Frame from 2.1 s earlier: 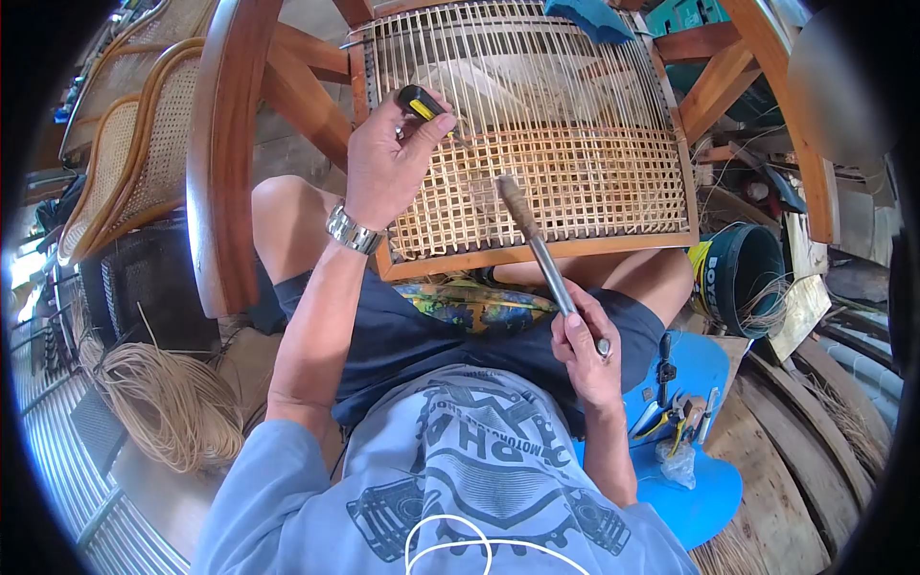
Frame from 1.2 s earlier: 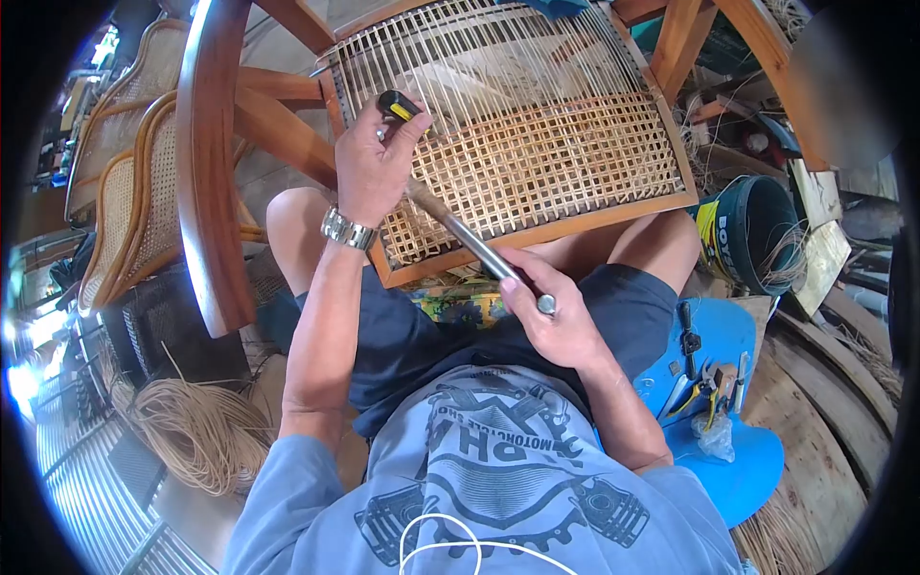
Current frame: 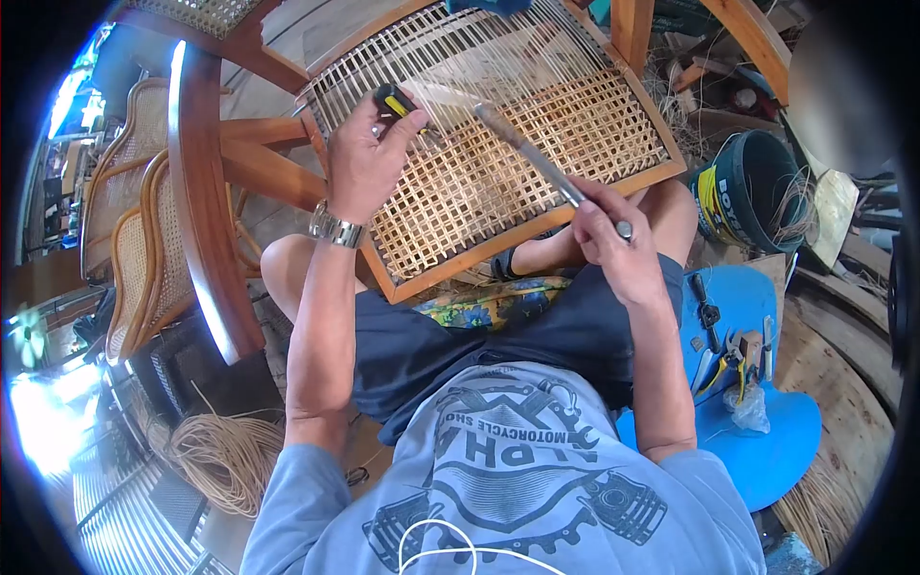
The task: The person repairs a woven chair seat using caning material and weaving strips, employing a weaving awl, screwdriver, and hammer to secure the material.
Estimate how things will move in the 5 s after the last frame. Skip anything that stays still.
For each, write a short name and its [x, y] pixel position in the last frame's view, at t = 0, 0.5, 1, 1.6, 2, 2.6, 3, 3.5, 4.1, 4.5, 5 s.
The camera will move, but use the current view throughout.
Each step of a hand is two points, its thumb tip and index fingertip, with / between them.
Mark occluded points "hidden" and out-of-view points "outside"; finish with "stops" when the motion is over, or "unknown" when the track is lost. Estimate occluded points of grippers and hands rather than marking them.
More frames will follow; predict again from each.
black and yellow screwdriver: [402, 108] [428, 109] [444, 122] [442, 132] [414, 113] [431, 132] [409, 140] [428, 143] [443, 142] [432, 134] [444, 141]
metal rod hammer with wrapped tip: [548, 168] [564, 165] [566, 176] [541, 212] [567, 183] [536, 212] [474, 260] [555, 232] [537, 228] [535, 213] [549, 234]
left hand: [422, 115]/[412, 105] [444, 119]/[434, 107] [460, 135]/[444, 127] [456, 144]/[441, 132] [434, 122]/[417, 113] [450, 149]/[438, 134] [428, 152]/[415, 139] [442, 157]/[432, 143] [459, 161]/[445, 145] [449, 151]/[436, 136] [466, 164]/[447, 153]
right hand: [580, 206]/[562, 189] [596, 198]/[579, 181] [602, 210]/[583, 196] [588, 239]/[569, 222] [604, 215]/[586, 195] [578, 247]/[560, 225] [513, 281]/[501, 260] [586, 273]/[574, 247] [580, 262]/[567, 236] [579, 249]/[563, 225] [588, 270]/[573, 245]

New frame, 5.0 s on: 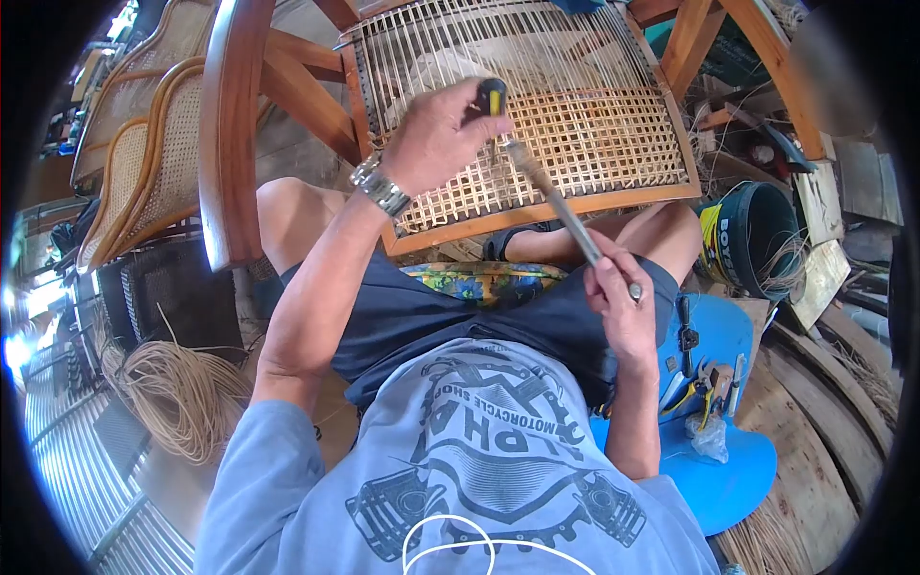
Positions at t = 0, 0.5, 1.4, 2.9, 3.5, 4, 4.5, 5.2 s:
black and yellow screwdriver: [494, 103] [484, 100] [498, 143] [477, 49] [489, 58] [493, 54] [497, 59] [491, 63]
metal rod hammer with wrapped tip: [569, 217] [582, 205] [598, 229] [600, 124] [569, 153] [594, 167] [578, 152] [600, 175]
left hand: [511, 129]/[493, 116] [495, 121]/[491, 103] [507, 158]/[505, 144] [493, 57]/[479, 47] [503, 74]/[490, 59] [512, 73]/[492, 61] [514, 75]/[495, 62] [509, 81]/[498, 66]
right hand: [601, 259]/[588, 234] [615, 250]/[600, 225] [625, 276]/[611, 250] [623, 161]/[608, 139] [602, 184]/[584, 164] [617, 209]/[600, 189] [604, 188]/[589, 168] [628, 219]/[611, 197]

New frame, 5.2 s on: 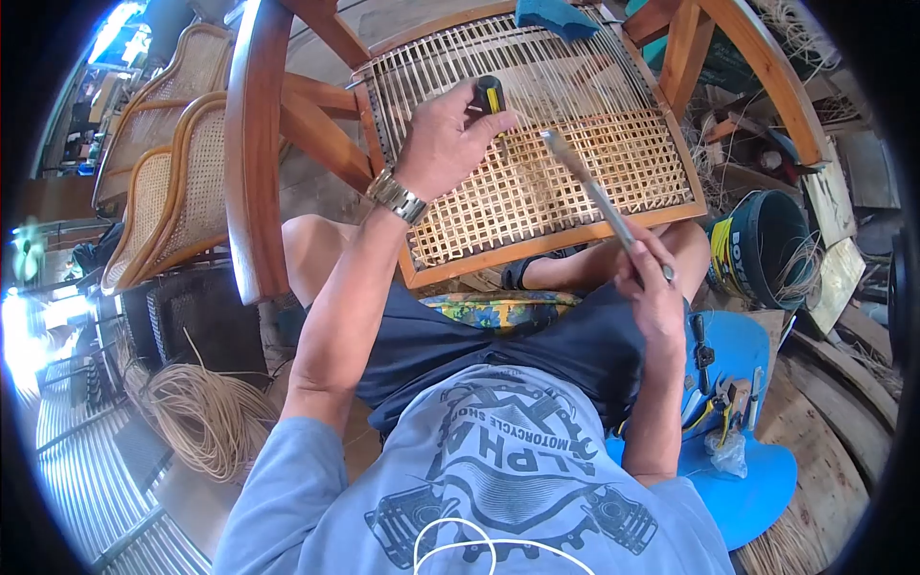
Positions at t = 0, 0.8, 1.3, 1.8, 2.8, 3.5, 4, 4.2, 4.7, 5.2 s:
black and yellow screwdriver: [493, 102] [511, 132] [507, 133] [509, 143] [514, 167] [421, 165] [469, 140] [478, 141] [482, 144] [483, 184]
metal rod hammer with wrapped tip: [604, 203] [609, 214] [617, 209] [583, 239] [603, 255] [641, 278] [584, 267] [600, 249] [583, 247] [531, 312]
left hand: [510, 119]/[500, 104] [523, 151]/[515, 137] [523, 150]/[508, 137] [524, 164]/[516, 150] [531, 188]/[524, 173] [433, 166]/[429, 155] [484, 148]/[477, 136] [497, 154]/[485, 141] [499, 161]/[494, 148] [501, 197]/[496, 179]
right hand: [632, 245]/[616, 223] [636, 253]/[622, 231] [643, 247]/[628, 225] [620, 272]/[604, 252] [632, 296]/[618, 276] [663, 321]/[652, 299] [613, 306]/[603, 283] [623, 294]/[611, 270] [611, 292]/[601, 266] [570, 347]/[558, 319]

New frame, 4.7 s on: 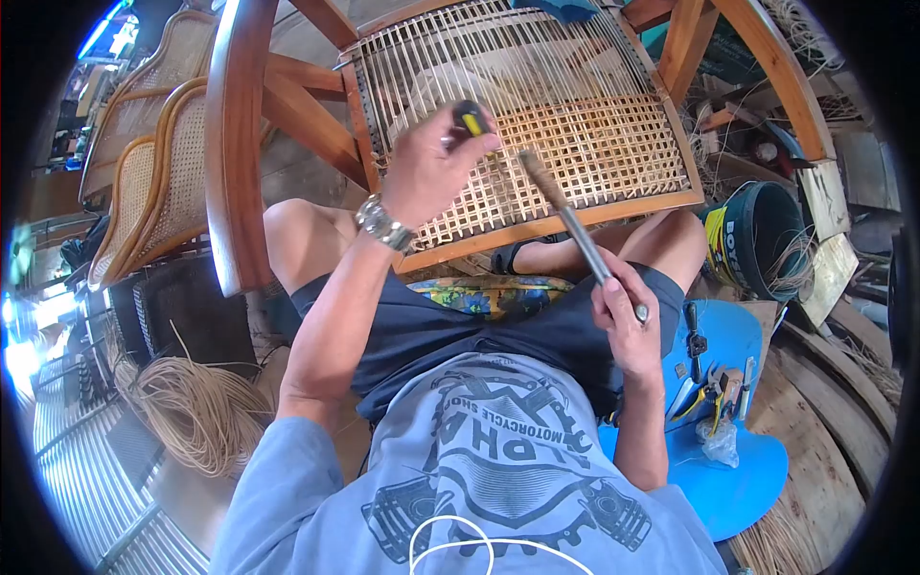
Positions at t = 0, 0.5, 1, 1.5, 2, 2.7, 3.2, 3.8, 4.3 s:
black and yellow screwdriver: [474, 125] [475, 166] [433, 139] [448, 117] [459, 114] [453, 87] [442, 77] [451, 86] [400, 100]
metal rod hammer with wrapped tip: [578, 233] [524, 300] [528, 278] [516, 244] [528, 209] [502, 206] [519, 194] [504, 204] [707, 250]
left hand: [491, 142]/[487, 129] [493, 180]/[489, 161] [452, 140]/[445, 131] [469, 119]/[460, 111] [479, 121]/[471, 112] [472, 94]/[462, 85] [465, 82]/[452, 75] [470, 97]/[461, 87] [421, 100]/[418, 94]
right hand: [607, 280]/[596, 252] [564, 336]/[551, 307] [563, 320]/[551, 289] [554, 283]/[540, 256] [545, 257]/[535, 233] [529, 237]/[521, 215] [546, 238]/[541, 210] [536, 239]/[532, 211] [706, 314]/[710, 273]

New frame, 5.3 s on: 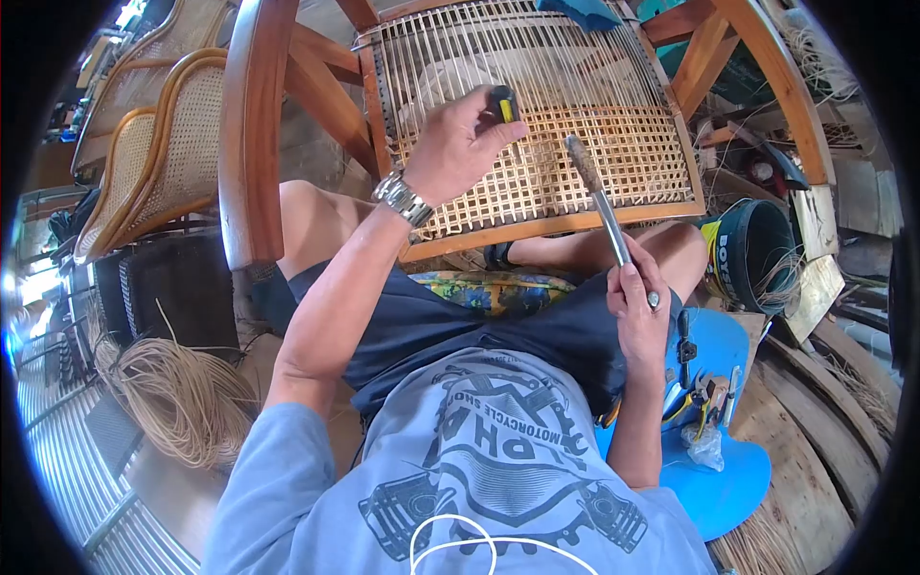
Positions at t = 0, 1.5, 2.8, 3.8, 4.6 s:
black and yellow screwdriver: [506, 111] [465, 79] [473, 94] [444, 84] [461, 91]
metal rod hammer with wrapped tip: [611, 221] [520, 218] [523, 188] [494, 204] [536, 179]
left hand: [520, 128]/[512, 117] [491, 91]/[481, 79] [491, 99]/[480, 88] [466, 88]/[457, 79] [477, 100]/[468, 91]
right hand: [628, 264]/[620, 239] [556, 264]/[546, 235] [536, 239]/[533, 212] [518, 251]/[512, 221] [565, 228]/[560, 202]

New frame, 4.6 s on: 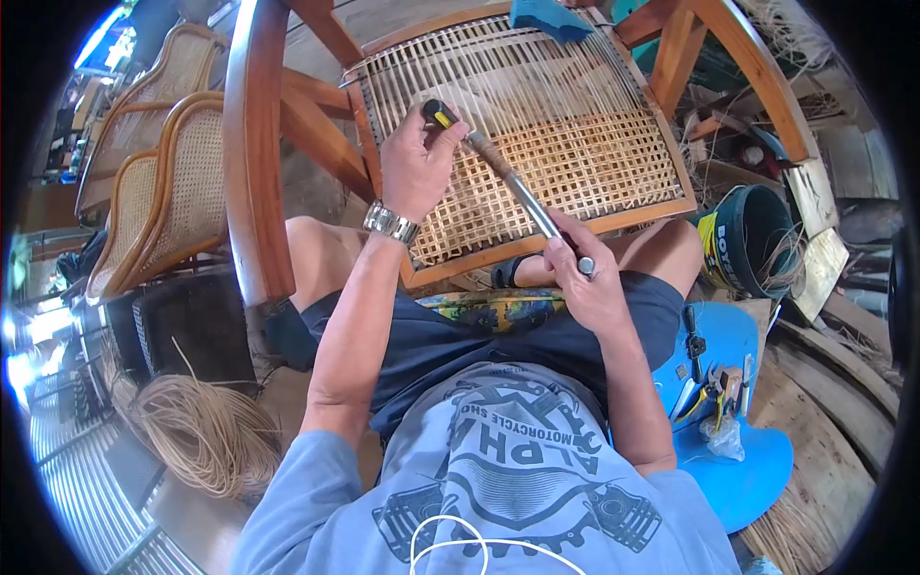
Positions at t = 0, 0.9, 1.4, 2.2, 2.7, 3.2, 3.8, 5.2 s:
black and yellow screwdriver: [446, 121] [477, 144] [445, 161] hidden hidden [303, 323] [411, 129] [387, 132]
metal rod hammer with wrapped tip: [525, 197] [610, 228] [626, 247] [738, 255] [753, 268] [643, 219] [589, 227] [491, 72]
left hand: [461, 128]/[452, 120] [495, 153]/[486, 139] [458, 160]/[454, 151] [270, 272]/[268, 267] [306, 250]/[301, 243] [326, 327]/[319, 302] [427, 127]/[426, 119] [400, 128]/[402, 122]
right hand: [557, 241]/[550, 217] [629, 272]/[624, 247] [647, 293]/[642, 268] [730, 279]/[740, 262] [744, 300]/[756, 285] [655, 271]/[658, 238] [602, 279]/[602, 246] [531, 60]/[520, 67]

